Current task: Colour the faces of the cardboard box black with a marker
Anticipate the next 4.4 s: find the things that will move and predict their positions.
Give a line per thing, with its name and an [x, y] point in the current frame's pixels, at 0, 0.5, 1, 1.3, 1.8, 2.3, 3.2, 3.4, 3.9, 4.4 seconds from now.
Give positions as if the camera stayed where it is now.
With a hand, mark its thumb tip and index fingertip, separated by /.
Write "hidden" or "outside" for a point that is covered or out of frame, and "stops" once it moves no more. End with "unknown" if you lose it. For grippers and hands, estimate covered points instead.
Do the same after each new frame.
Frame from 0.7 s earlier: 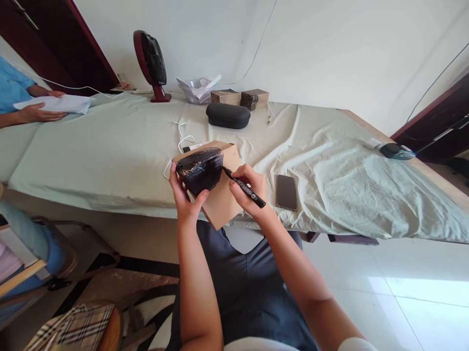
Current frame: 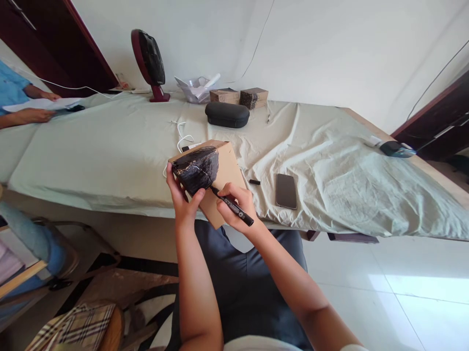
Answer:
cardboard box with blackened corner: [209, 181] [210, 181] [215, 181] [216, 179] [219, 178] [226, 171] [234, 165] [233, 165] [235, 167] [236, 171]
black marker: [234, 208] [228, 217] [237, 219] [230, 227] [245, 215] [241, 220] [265, 194] [280, 180] [282, 166] [294, 184]
left hand: [203, 189]/[168, 162] [187, 189]/[171, 163] [195, 188]/[176, 162] [202, 188]/[181, 163] [216, 193]/[185, 163] [237, 197]/[193, 162] [238, 186]/[225, 155] [236, 191]/[224, 155] [229, 195]/[214, 157] [226, 198]/[210, 161]
right hand: [218, 202]/[221, 202] [213, 213]/[217, 214] [223, 209]/[224, 211] [214, 219]/[215, 219] [232, 208]/[232, 207] [232, 208]/[226, 210] [253, 178]/[246, 177] [267, 168]/[261, 168] [270, 160]/[265, 163] [282, 177]/[278, 183]

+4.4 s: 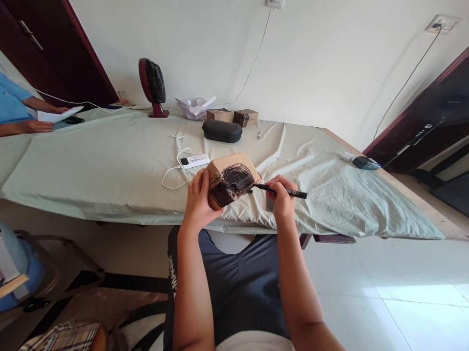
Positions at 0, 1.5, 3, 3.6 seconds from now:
cardboard box with blackened corner: [230, 179] [206, 167] stops
black marker: [281, 190] [242, 197] [254, 191] [251, 190]
left hand: [221, 205]/[207, 170] [208, 195]/[197, 193] stops
right hand: [270, 184]/[267, 189] [240, 203]/[240, 198] [256, 188]/[250, 197] [244, 189]/[243, 190]

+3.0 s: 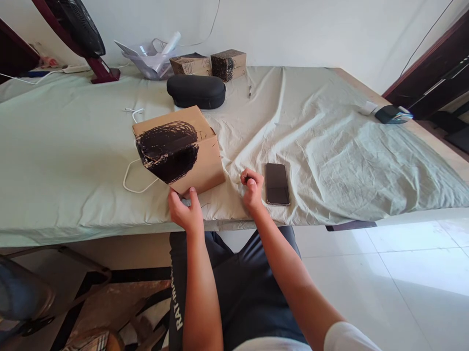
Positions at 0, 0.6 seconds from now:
right hand: [250, 178]/[245, 186] [236, 175]/[235, 176]

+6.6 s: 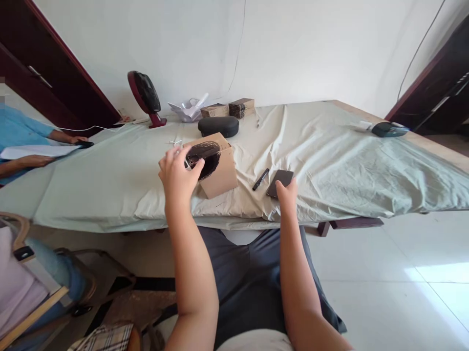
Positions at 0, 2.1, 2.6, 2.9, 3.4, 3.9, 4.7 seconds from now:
cardboard box with blackened corner: [211, 165] [212, 161] [216, 157] [225, 161] [242, 171] [243, 162] [240, 154]
left hand: [200, 163]/[195, 152] [168, 175]/[193, 179] [163, 176]/[187, 177] unknown

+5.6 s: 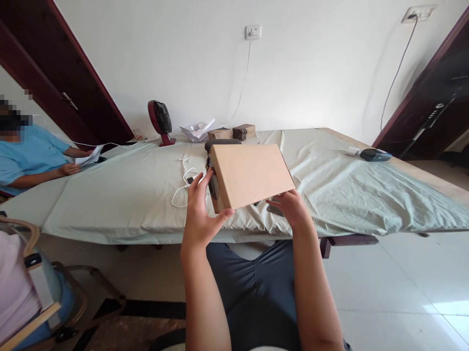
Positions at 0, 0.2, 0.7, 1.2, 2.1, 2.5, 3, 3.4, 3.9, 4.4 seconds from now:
cardboard box with blackened corner: [249, 176] [246, 177] [248, 177] [248, 178] [247, 186] [251, 184] [237, 190] [223, 197] [233, 202] hidden
left hand: [233, 208]/[213, 171] [235, 209]/[219, 171] [220, 200]/[217, 177] [221, 199]/[216, 178] [227, 200]/[222, 184] [220, 201]/[224, 176] [227, 203]/[215, 178] unknown
right hand: [279, 192]/[279, 188] [287, 182]/[275, 184] [288, 187]/[274, 188] [279, 199]/[277, 178] [274, 193]/[275, 186] [292, 183]/[275, 182] [260, 197]/[258, 207] [259, 198]/[252, 204] [256, 197]/[257, 197] [255, 197]/[257, 198]

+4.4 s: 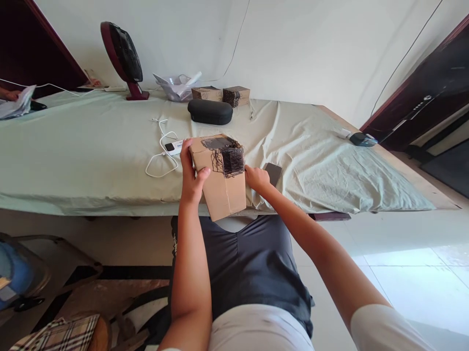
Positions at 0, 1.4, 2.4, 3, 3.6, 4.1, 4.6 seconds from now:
black marker: hidden [239, 184] [252, 160] [256, 132] [253, 132] [259, 137] [264, 136]
right hand: [245, 172]/[246, 172] [227, 180]/[224, 160] [229, 161]/[235, 157] [230, 139]/[238, 141] [235, 139]/[240, 140] [240, 139]/[246, 142] [247, 141]/[253, 145]

